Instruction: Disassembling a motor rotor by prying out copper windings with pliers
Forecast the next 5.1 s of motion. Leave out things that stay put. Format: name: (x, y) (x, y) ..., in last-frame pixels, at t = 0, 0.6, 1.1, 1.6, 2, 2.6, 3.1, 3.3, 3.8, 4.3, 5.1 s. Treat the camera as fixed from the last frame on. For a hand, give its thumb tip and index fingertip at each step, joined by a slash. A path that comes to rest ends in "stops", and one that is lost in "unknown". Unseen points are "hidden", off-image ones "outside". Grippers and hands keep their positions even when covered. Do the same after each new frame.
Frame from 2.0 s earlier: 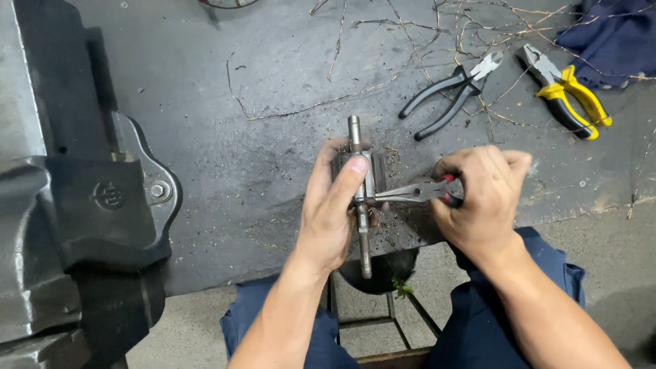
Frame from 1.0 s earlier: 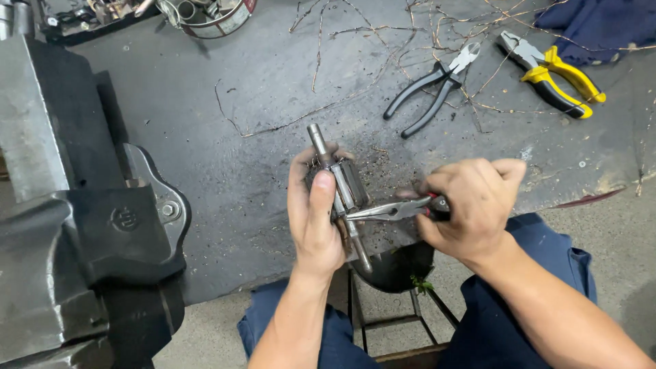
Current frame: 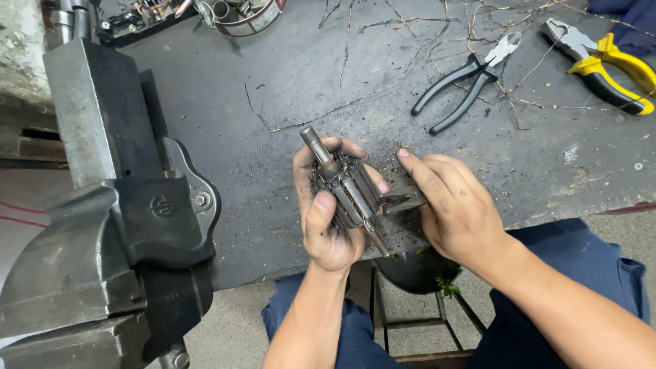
steel motor rotor with shaft: (344, 192) (353, 214) (383, 244) (405, 271) (405, 275) (414, 259) (366, 187) (320, 197) (376, 237) (373, 220) (375, 200)
needle-nose pliers with red and black handles: (408, 200) (425, 215) (454, 240) (474, 262) (480, 265) (485, 254) (466, 315) (463, 281) (457, 239) (454, 249) (453, 237)
left hand: (327, 197)/(330, 149) (355, 235)/(362, 194) (394, 251)/(410, 228) (399, 254)/(433, 237) (402, 251)/(438, 242) (416, 241)/(436, 227) (368, 177)/(372, 161) (286, 178)/(306, 162) (346, 237)/(376, 210) (335, 199)/(376, 184) (342, 168)/(372, 164)
right hand: (434, 192)/(406, 156) (452, 190)/(420, 160) (499, 212)/(435, 193) (508, 221)/(446, 214) (513, 225)/(452, 214) (534, 221)/(451, 197) (503, 307)/(473, 272) (509, 297)/(461, 243) (505, 237)/(457, 188) (477, 248)/(449, 199) (423, 236)/(420, 231)

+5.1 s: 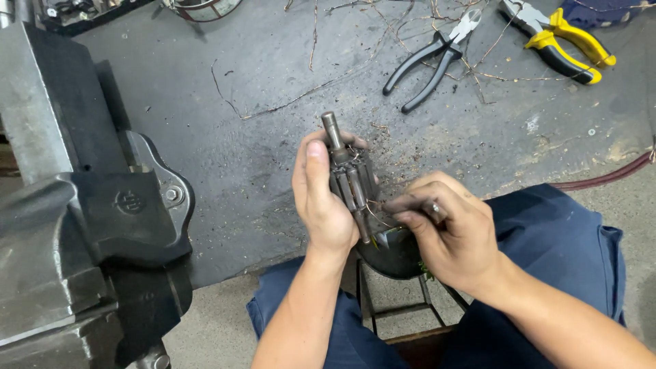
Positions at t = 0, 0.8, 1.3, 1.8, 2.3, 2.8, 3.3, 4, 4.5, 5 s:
steel motor rotor with shaft: (351, 178) (328, 162) (335, 167) (243, 163) (296, 146) (301, 149) (317, 134) (339, 137) (359, 145) (312, 151)
needle-nose pliers with red and black handles: (428, 208) (409, 184) (393, 197) (405, 204) (441, 70) (410, 113) (394, 149) (419, 175) (456, 140) (446, 175)
short copper wire strand: (381, 205) (370, 193) (385, 191) (295, 175) hidden hidden hidden hidden hidden hidden
thin copper wire strand: hidden hidden hidden hidden hidden hidden (355, 148) (382, 171) (406, 172) (392, 178)
left hand: (315, 147)/(345, 143) (287, 149)/(312, 128) (316, 170)/(294, 130) (208, 162)/(225, 124) (261, 142)/(285, 106) (260, 143)/(285, 104) (273, 130)/(300, 102) (297, 121)/(319, 102) (342, 123)/(346, 97) (272, 130)/(308, 102)
right hand: (400, 210)/(397, 206) (414, 167)/(402, 133) (416, 193)/(386, 147) (398, 206)/(405, 192) (417, 94)/(409, 97) (388, 130)/(372, 123) (361, 163)/(363, 162) (386, 185)/(395, 195) (433, 176)/(440, 192) (412, 180)/(423, 189)

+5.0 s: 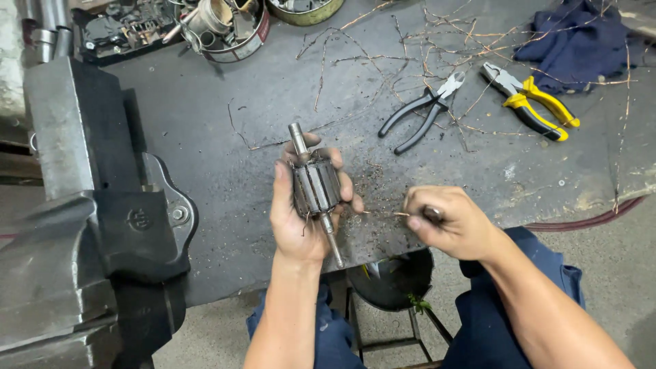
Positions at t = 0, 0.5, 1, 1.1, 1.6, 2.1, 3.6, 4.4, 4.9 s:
steel motor rotor with shaft: (315, 186) (321, 174) (315, 192) (312, 194) (327, 185) (323, 183) (341, 229) (356, 212) (363, 211)
needle-nose pliers with red and black handles: (433, 214) (444, 107) (367, 166) (367, 168) (373, 190) (400, 219) (380, 204) (394, 195) (408, 205)
left hand: (281, 165)/(314, 143) (291, 158)/(307, 139) (291, 184)/(302, 147) (292, 188)/(296, 150) (320, 162)/(314, 150) (298, 159)/(329, 147) (334, 231)/(357, 190) (344, 188)/(375, 184) (380, 233)/(373, 192)
right hand: (402, 216)/(412, 225) (418, 106)/(415, 121) (369, 176)/(371, 159) (373, 177)/(372, 162) (393, 181)/(366, 159) (388, 232)/(391, 231) (393, 196)/(375, 164) (407, 197)/(387, 165) (397, 214)/(402, 195)

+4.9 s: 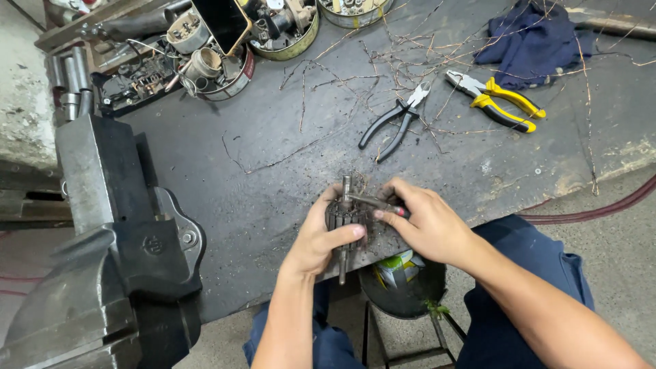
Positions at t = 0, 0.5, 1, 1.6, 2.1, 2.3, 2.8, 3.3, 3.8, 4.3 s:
steel motor rotor with shaft: (345, 217) (335, 205) (352, 234) (354, 241) (343, 233) (343, 230) (338, 227) (347, 210) (321, 237) (328, 219)
needle-nose pliers with red and black handles: (387, 207) (381, 215) (399, 224) (396, 234) (384, 229) (383, 230) (376, 223) (400, 224) (391, 243) (376, 242)
kinked copper wire strand: hidden hidden (415, 174) (426, 200) (390, 181) (389, 170) (371, 187) (389, 192) (409, 197) (431, 203)
left hand: (361, 235)/(355, 199) (357, 213)/(335, 181) (377, 245)/(357, 209) (385, 249)/(361, 217) (376, 237)/(343, 210) (370, 235)/(342, 208) (324, 209)/(340, 210) (329, 186)/(347, 197) (302, 230)/(329, 212) (296, 211)/(326, 197)
right hand: (377, 216)/(381, 198) (369, 230)/(372, 224) (384, 227)/(391, 215) (389, 230)/(385, 221) (395, 219)/(375, 189) (393, 226)/(370, 193) (414, 227)/(380, 205) (397, 245)/(389, 235) (372, 282)/(400, 283) (364, 254)/(382, 257)

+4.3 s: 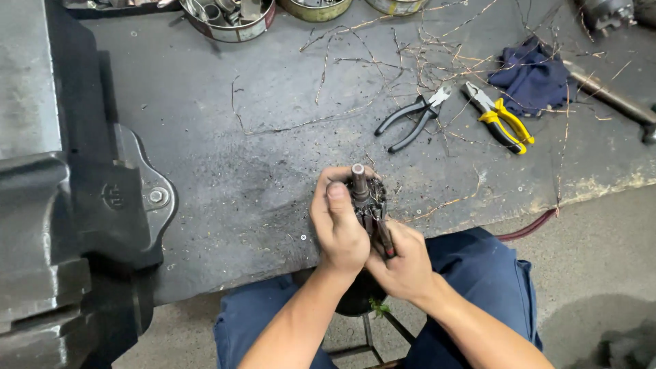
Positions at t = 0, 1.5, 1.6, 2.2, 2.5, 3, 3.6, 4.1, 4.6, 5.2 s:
steel motor rotor with shaft: (366, 201) (254, 149) (278, 151) (311, 150) (335, 168) (337, 164) (322, 166) (331, 168) (274, 153) (296, 155)
needle-nose pliers with red and black handles: (382, 235) (461, 169) (448, 146) (424, 108) (398, 177) (392, 185) (353, 218) (350, 219) (357, 221) (385, 192)
left hand: (336, 186)/(362, 177) (203, 123)/(254, 121) (234, 126)/(276, 120) (294, 136)/(308, 120) (338, 176)/(343, 150) (314, 169)/(346, 152) (318, 174)/(327, 157) (336, 179)/(325, 156) (216, 126)/(273, 124) (288, 140)/(296, 135)
right hand: (367, 246)/(387, 251) (428, 185)/(449, 200) (429, 164)/(435, 173) (412, 118)/(395, 115) (366, 187)/(366, 163) (354, 193)/(364, 175) (348, 237)/(334, 249) (346, 234)/(346, 225) (351, 241)/(360, 236) (387, 207)/(369, 223)

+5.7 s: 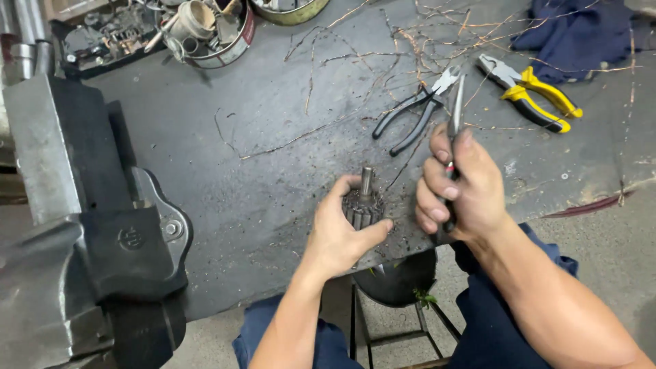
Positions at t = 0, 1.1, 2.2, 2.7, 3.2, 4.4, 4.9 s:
steel motor rotor with shaft: (363, 207) (283, 196) (276, 202) (339, 205) (362, 219) (413, 251) (445, 289)
needle-nose pliers with red and black handles: (454, 128) (381, 200) (366, 247) (423, 236) (465, 228) (465, 237) (590, 217)
long copper wire strand: (412, 156) (428, 184) (431, 237) (513, 202) hidden (488, 174) outside
left hand: (387, 227)/(368, 186) (284, 187)/(294, 170) (226, 172)/(266, 165) (303, 165)/(344, 177) (366, 199)/(364, 180) (417, 224)/(433, 220) (477, 328)/(465, 271)
right hand: (468, 130)/(442, 156) (379, 226)/(373, 223) (369, 264)/(379, 278) (426, 249)/(421, 261) (481, 235)/(469, 260) (486, 255)/(471, 288) (626, 241)/(591, 273)

